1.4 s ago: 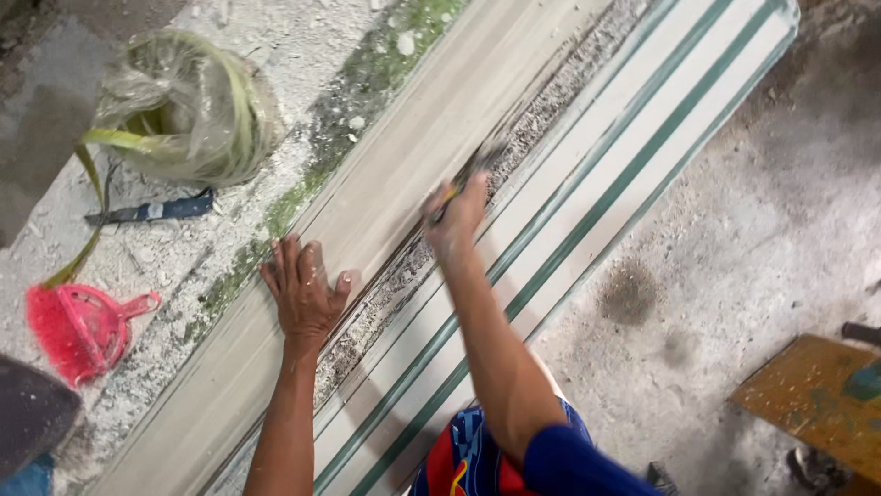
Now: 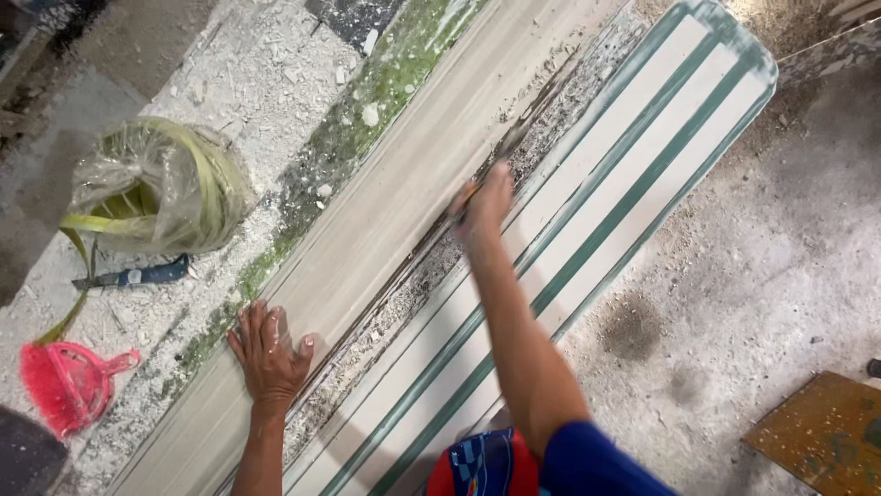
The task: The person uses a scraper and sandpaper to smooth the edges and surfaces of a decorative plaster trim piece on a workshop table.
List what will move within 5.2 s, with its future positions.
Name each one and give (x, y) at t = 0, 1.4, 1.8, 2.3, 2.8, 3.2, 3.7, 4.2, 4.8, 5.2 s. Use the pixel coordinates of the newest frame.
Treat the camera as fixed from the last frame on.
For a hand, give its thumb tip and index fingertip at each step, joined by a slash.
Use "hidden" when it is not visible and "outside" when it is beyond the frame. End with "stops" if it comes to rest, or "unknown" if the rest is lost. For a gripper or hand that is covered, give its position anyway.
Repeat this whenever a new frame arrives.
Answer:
metal scraper with black and yellow handle: (485, 176) (446, 232) (508, 159) (410, 270) (480, 190) (498, 173) (559, 99) (618, 56) (567, 103) (608, 61)
left hand: (309, 334)/(277, 307) (317, 331)/(273, 301) (319, 330)/(279, 300) (316, 330)/(278, 300) (309, 338)/(275, 304) (306, 329)/(271, 309) (430, 201)/(393, 161) (443, 198)/(403, 154) stops
right hand: (508, 161)/(493, 161) (459, 216)/(460, 220) (503, 150)/(504, 153) (399, 255)/(413, 247) (477, 173)/(473, 186) (510, 142)/(513, 131) (562, 81)/(563, 85) (595, 55)/(604, 45) (600, 70)/(571, 81) (626, 44)/(612, 49)

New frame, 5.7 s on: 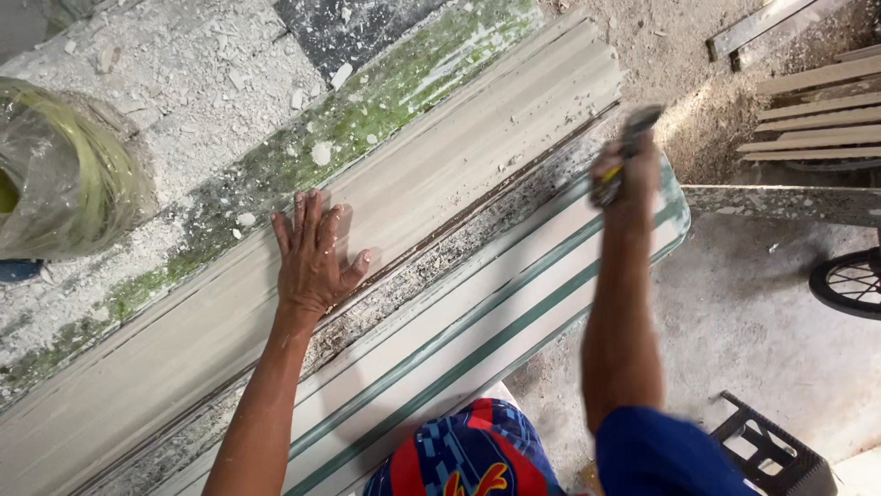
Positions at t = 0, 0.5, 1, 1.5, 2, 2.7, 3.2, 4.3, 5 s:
metal scraper with black and yellow handle: (625, 154) (581, 169) (606, 118) (575, 145) (618, 145) (406, 274) (531, 169) (498, 210) (493, 211)
left hand: (371, 250)/(342, 203) (368, 250)/(338, 207) (369, 248)/(336, 209) (367, 247)/(336, 210) (363, 243)/(333, 208) (367, 244)/(335, 207) (366, 240)/(343, 206) (367, 240)/(339, 206) (361, 249)/(333, 219)
right hand: (653, 125)/(624, 139) (606, 164)/(576, 160) (622, 120)/(603, 115) (609, 144)/(578, 132) (643, 120)/(607, 144) (424, 229)/(412, 238) (525, 150)/(516, 164) (510, 186)/(498, 196) (504, 181)/(499, 192)

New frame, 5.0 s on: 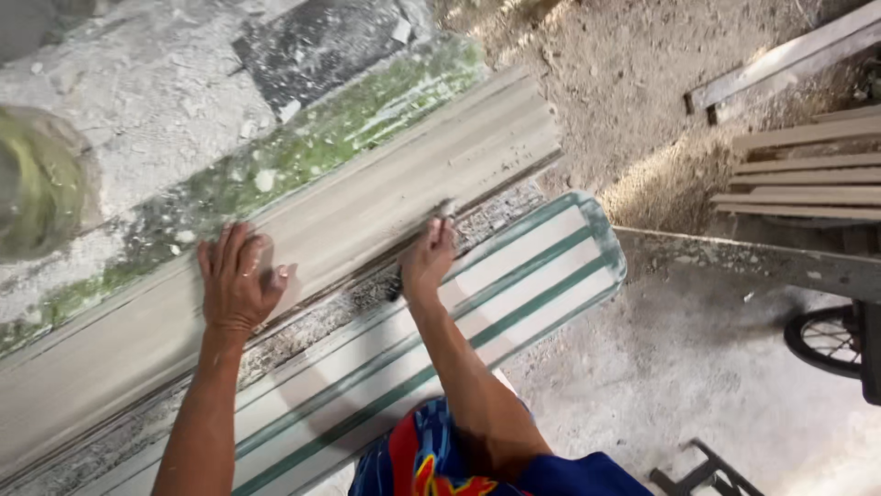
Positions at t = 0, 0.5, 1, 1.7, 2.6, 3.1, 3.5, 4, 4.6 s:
metal scraper with black and yellow handle: (428, 241) (621, 188) (586, 172) (701, 126) (621, 153) (573, 162) (606, 164) (594, 129) outside
left hand: (289, 270)/(265, 239) (288, 268)/(263, 238) (289, 267)/(262, 239) (402, 224)/(354, 241) (627, 117)/(622, 72) (505, 104)/(472, 74) (505, 106)/(473, 78) (509, 101)/(476, 82) (512, 99)/(475, 83)
right hand: (438, 214)/(438, 223) (628, 159)/(625, 158) (602, 181)/(588, 174) (687, 142)/(683, 133) (628, 163)/(609, 159) (581, 159)/(558, 169) (594, 161)/(589, 172) (607, 148)/(593, 127) outside

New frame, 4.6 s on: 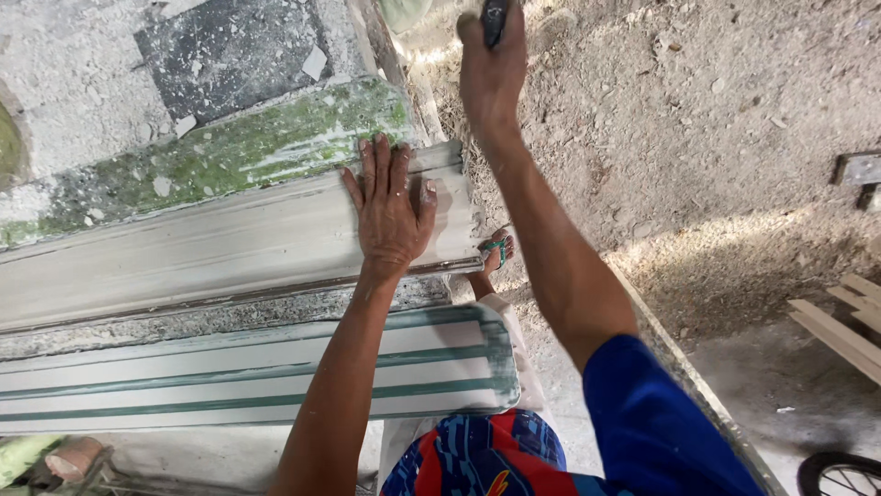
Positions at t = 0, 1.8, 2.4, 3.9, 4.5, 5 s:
metal scraper with black and yellow handle: (493, 22) hidden (493, 60) (565, 222) (495, 152) (585, 210)
left hand: (432, 185)/(405, 144) (422, 186)/(400, 146) (419, 193)/(397, 154) (425, 201)/(402, 162) stops

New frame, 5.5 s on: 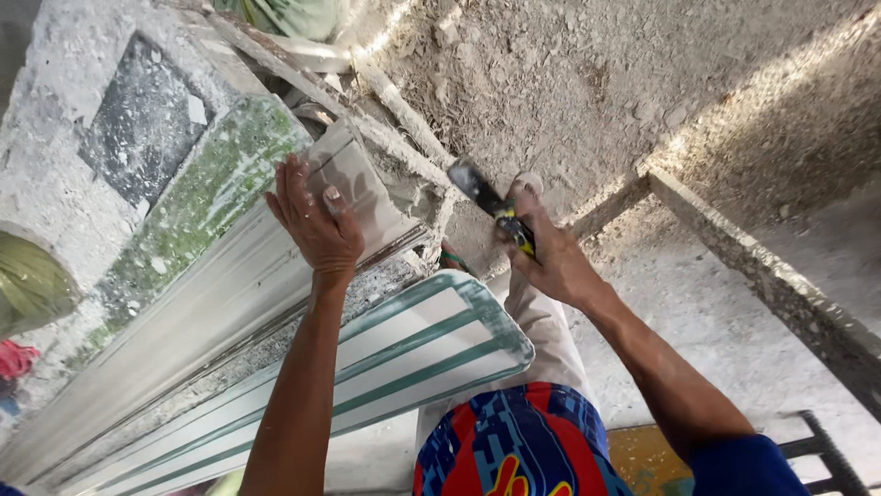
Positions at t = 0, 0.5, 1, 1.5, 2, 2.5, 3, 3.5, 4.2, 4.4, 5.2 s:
metal scraper with black and yellow handle: (498, 209) (473, 212) (459, 237) (494, 214) (491, 153) (396, 200) (378, 157) (368, 147) (470, 55) (310, 144) (513, 89)
left hand: (334, 191)/(306, 166) (334, 194)/(306, 168) (332, 190)/(299, 163) (326, 190)/(302, 167) (328, 188)/(301, 162) (328, 187)/(302, 165) (329, 186)/(297, 163) (234, 269)/(195, 271) (189, 323)/(175, 325) (187, 329)/(166, 332) (186, 330)/(166, 333)
right hand: (506, 253)/(510, 201) (487, 229)/(473, 212) (459, 240)/(459, 227) (481, 231)/(480, 212) (496, 182)/(490, 167) (394, 203)/(392, 186) (361, 166)/(376, 150) (387, 182)/(363, 144) (470, 52)/(423, 36) (320, 151)/(310, 123) (501, 75)/(513, 71)

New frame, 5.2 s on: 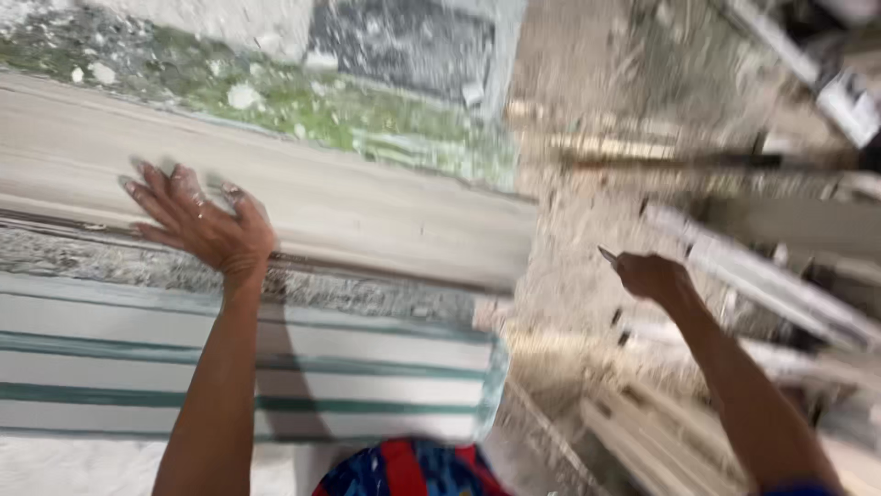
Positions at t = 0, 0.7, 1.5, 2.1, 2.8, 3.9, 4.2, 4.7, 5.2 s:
metal scraper with black and yellow handle: (619, 265) (437, 122) (468, 152) (320, 129) (23, 62) outside outside outside outside
left hand: (228, 179)/(176, 152) (225, 178)/(186, 157) (243, 171)/(185, 154) (242, 179)/(188, 158) outside outside outside outside outside
right hand: (625, 256)/(623, 257) (401, 151)/(415, 145) (445, 173)/(447, 160) (289, 140)/(316, 129) outside/(35, 44) outside outside outside outside

